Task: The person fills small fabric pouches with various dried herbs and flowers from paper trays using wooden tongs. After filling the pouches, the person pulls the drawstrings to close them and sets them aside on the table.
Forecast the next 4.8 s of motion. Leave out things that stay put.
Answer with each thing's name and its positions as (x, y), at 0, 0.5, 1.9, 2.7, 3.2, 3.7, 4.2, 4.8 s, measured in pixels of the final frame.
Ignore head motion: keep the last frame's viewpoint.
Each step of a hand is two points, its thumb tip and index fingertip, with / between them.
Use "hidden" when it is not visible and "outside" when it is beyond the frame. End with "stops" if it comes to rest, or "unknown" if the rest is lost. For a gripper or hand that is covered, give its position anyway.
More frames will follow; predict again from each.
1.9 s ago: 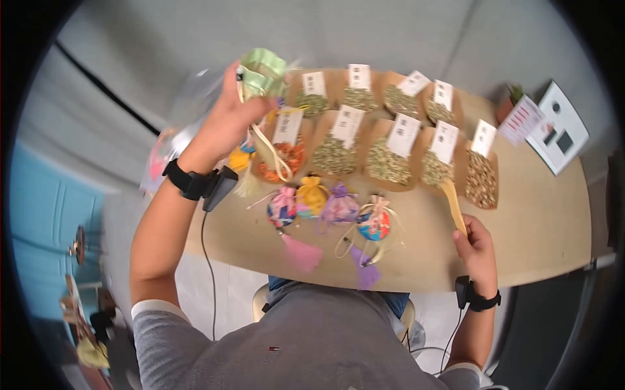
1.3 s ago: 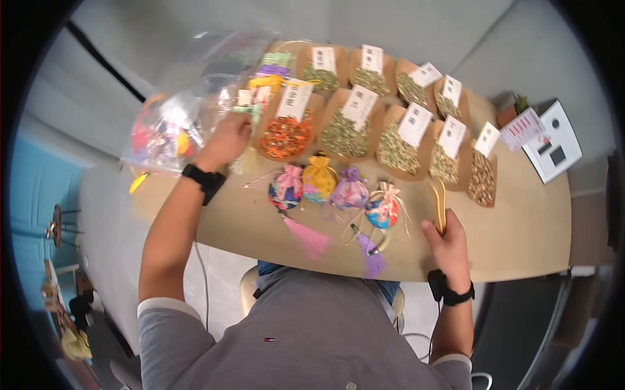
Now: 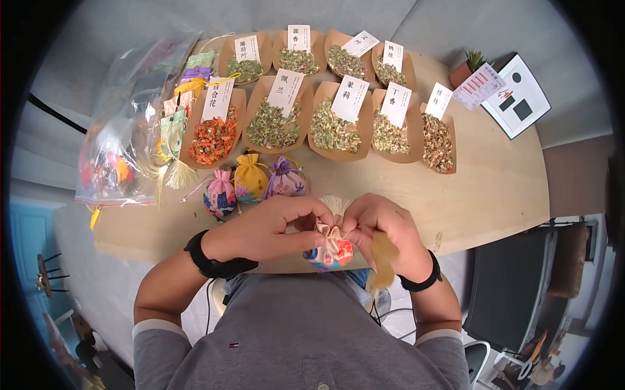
wooden tongs: (382, 261) (395, 273) (380, 279) (475, 207) (448, 203) (433, 181) (423, 142) (422, 148)
peach pouch with red and blue print: (331, 248) (353, 236) (368, 203) (387, 120) (406, 128) (404, 119) (403, 113) (409, 121)
left hand: (320, 240)/(325, 226) (344, 237)/(340, 220) (311, 253)/(321, 233) (374, 141)/(403, 91) (391, 116)/(412, 117) (385, 108)/(414, 108) (384, 111)/(418, 110) (390, 100)/(417, 111)
right hand: (342, 243)/(365, 232) (347, 234)/(378, 227) (380, 241)/(395, 236) (442, 208)/(448, 201) (429, 214)/(433, 215) (432, 206)/(436, 199) (430, 154)/(423, 146) (426, 160)/(422, 151)

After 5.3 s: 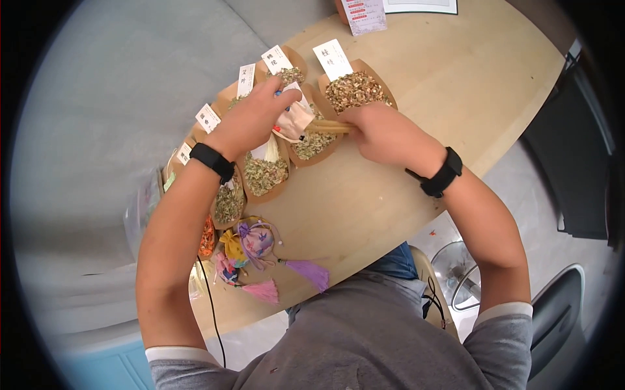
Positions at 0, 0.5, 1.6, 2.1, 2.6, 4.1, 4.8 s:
wooden tongs: (330, 127) (326, 123) (103, 214) (230, 203) (246, 213) (279, 308) (317, 180)
peach pouch with red and blue print: (292, 117) (290, 116) (113, 229) (179, 255) stops
purple pouch with purple tassel: (257, 241) (257, 241) (257, 241) (257, 241) (265, 250) (286, 259) (200, 227)
left hand: (268, 113)/(295, 98) (266, 110)/(291, 94) (111, 247)/(104, 227) (186, 271)/(175, 260) (236, 269)/(231, 261) (263, 287)/(251, 264) (211, 245)/(182, 212)
right hand: (352, 132)/(341, 126) (355, 132)/(336, 121) (107, 237)/(103, 216) (249, 237)/(251, 223) (258, 254)/(249, 241) (282, 278)/(272, 272) (296, 235)/(306, 213)

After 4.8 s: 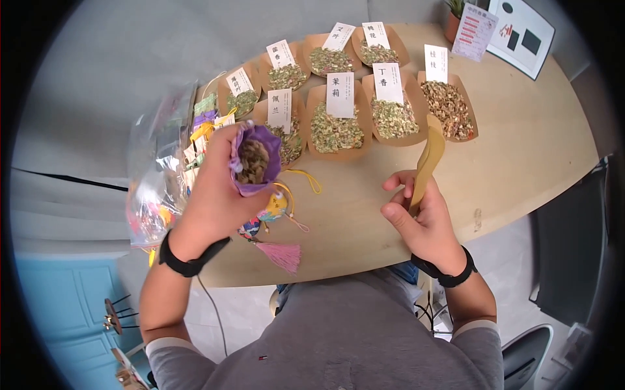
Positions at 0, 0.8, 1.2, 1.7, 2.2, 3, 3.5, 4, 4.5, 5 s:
wooden tongs: (427, 164) (402, 169) (389, 143) (349, 117) (361, 125) (367, 122) (367, 130) (367, 126) (355, 149) (285, 177)
purple pouch with purple tassel: (254, 159) (331, 118) (316, 111) (308, 109) (322, 112) (329, 110) (330, 113) (328, 111) (204, 108) (188, 185)
left hand: (269, 185)/(251, 131) (306, 114)/(334, 95) (302, 123)/(327, 91) (298, 127)/(320, 93) (303, 113)/(334, 89) (309, 110)/(337, 88) (309, 110)/(337, 86) (306, 110)/(335, 85) (200, 130)/(197, 100) (196, 193)/(186, 187)
right hand: (382, 208)/(398, 190) (411, 201)/(411, 195) (410, 168)/(402, 158) (365, 127)/(358, 120) (373, 129)/(363, 122) (387, 133)/(379, 126) (392, 132)/(381, 123) (394, 131)/(387, 124) (391, 162)/(376, 139) (299, 204)/(307, 189)

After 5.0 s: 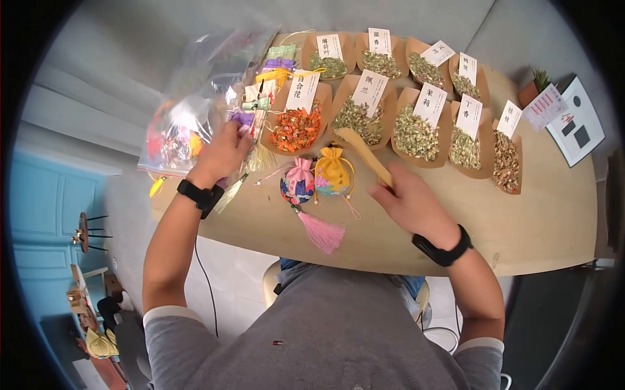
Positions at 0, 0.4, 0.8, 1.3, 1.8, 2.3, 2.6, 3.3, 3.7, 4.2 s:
wooden tongs: (367, 158) (343, 142) (391, 180) (418, 259) (367, 266) (343, 285) (417, 135) (256, 109) (263, 109) (370, 77)
yellow drawstring pouch: (332, 173) (329, 177) (364, 225) (372, 244) (372, 255) (370, 194) (351, 190) (311, 109) (315, 115) (320, 145)
left hand: (248, 135)/(236, 124) (301, 183)/(305, 163) (350, 223)/(355, 208) (358, 233)/(365, 218) (353, 251)/(353, 241) (378, 235)/(374, 161) (357, 202)/(353, 154) (345, 157)/(339, 124) (316, 194)/(278, 102) (324, 167)/(318, 115)
right hand: (373, 190)/(382, 179) (341, 183)/(349, 170) (374, 215)/(383, 200) (399, 232)/(401, 224) (410, 251)/(405, 241) (388, 245)/(389, 232) (395, 175)/(397, 159) (314, 166)/(339, 140) (328, 146)/(327, 123) (362, 152)/(366, 125)

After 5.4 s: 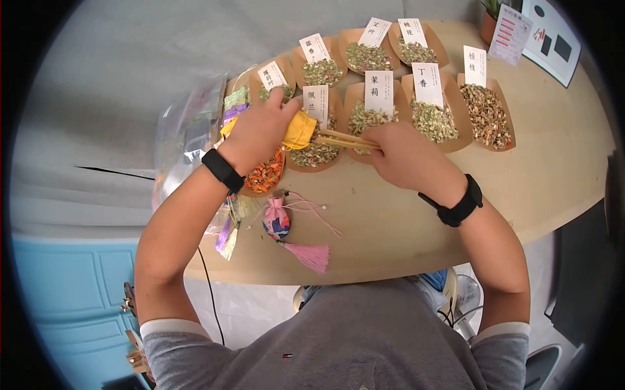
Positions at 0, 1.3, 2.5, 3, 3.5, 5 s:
wooden tongs: (346, 140) (310, 115) (344, 130) (344, 127) (338, 128) (265, 209)
yellow drawstring pouch: (298, 130) (281, 118) (300, 126) (301, 129) (302, 133) (219, 196)
pink and navy pouch with pink tassel: (276, 218) (276, 218) (276, 218) (276, 218) (276, 218) (282, 235)
left hand: (273, 129)/(293, 105) (270, 137)/(286, 98) (278, 130)/(303, 102) (276, 131)/(303, 105) (278, 136)/(300, 109) (262, 245)/(256, 225)
right hand: (376, 150)/(369, 146) (332, 126)/(330, 123) (364, 133)/(353, 124) (365, 135)/(356, 127) (364, 133)/(350, 125) (278, 237)/(276, 222)

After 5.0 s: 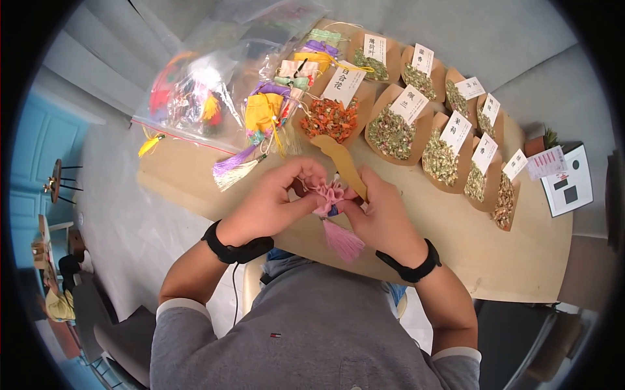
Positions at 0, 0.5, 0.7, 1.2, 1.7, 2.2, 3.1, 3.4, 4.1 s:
wooden tongs: (344, 166) (427, 243) (377, 253) (373, 271) (355, 309) (409, 149) (381, 160) (356, 120) (358, 115)
pink and navy pouch with pink tassel: (329, 199) (362, 236) (361, 251) (367, 259) (361, 240) (278, 158) (306, 98) (304, 95) (301, 88)
left hand: (319, 202)/(325, 177) (348, 228)/(358, 223) (353, 240)/(365, 237) (362, 270)/(365, 261) (364, 264)/(373, 229) (294, 184)/(282, 131) (293, 104)/(329, 83) (297, 113)/(329, 84) (290, 97)/(323, 72)
right hand: (341, 201)/(348, 186) (386, 241)/(398, 222) (383, 255)/(388, 235) (391, 267)/(381, 252) (388, 272)/(397, 268) (376, 193)/(387, 194) (397, 191)/(399, 188) (381, 156)/(381, 145) (384, 147)/(380, 140)

